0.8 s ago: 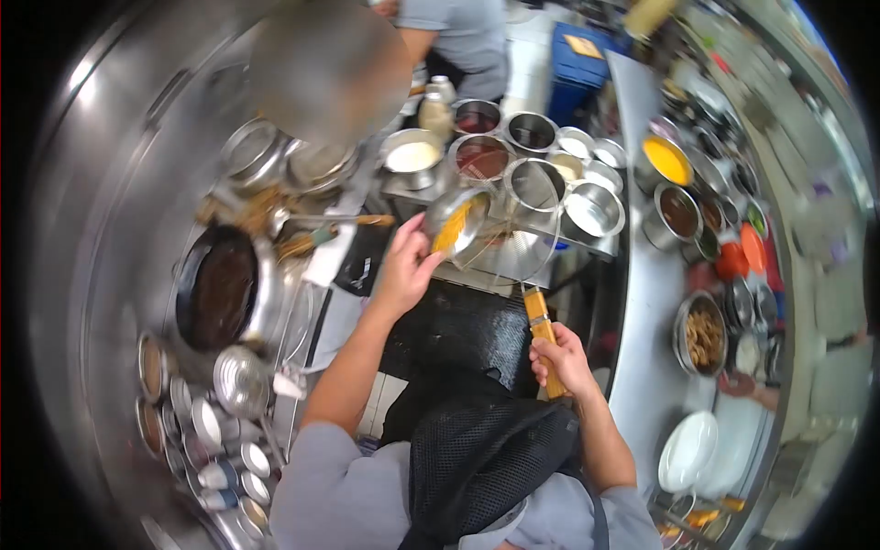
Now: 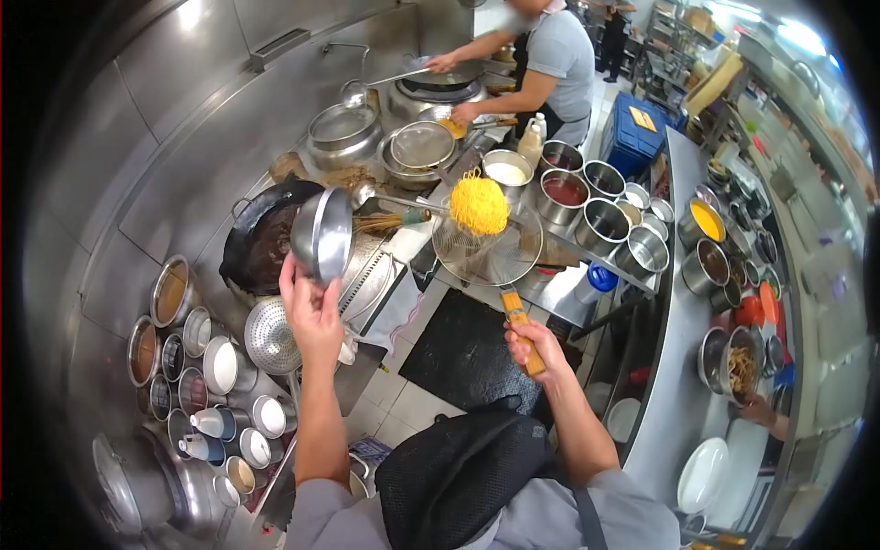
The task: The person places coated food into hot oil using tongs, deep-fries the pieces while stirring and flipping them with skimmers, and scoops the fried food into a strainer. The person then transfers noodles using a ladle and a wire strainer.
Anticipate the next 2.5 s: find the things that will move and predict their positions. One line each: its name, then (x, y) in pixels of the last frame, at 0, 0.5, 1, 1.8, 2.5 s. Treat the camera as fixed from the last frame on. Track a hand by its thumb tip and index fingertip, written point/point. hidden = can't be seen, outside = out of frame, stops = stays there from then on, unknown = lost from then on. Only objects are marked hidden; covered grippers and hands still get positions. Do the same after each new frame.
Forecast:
small steel bowl: (322, 235) (346, 324) (452, 364) hidden hidden
wire strainer with wooden handle: (494, 261) (479, 243) (504, 225) (581, 218) (497, 239)
clump of yellow noodles: (478, 205) (471, 226) (490, 213) (560, 209) (485, 234)
left hand: (333, 282)/(322, 297) (352, 363)/(338, 375) (442, 385)/(432, 390) (646, 377)/(641, 381) (497, 340)/(500, 338)
right hand: (519, 325)/(511, 323) (506, 317)/(497, 314) (548, 298)/(539, 299) (634, 296)/(621, 297) (561, 290)/(551, 293)

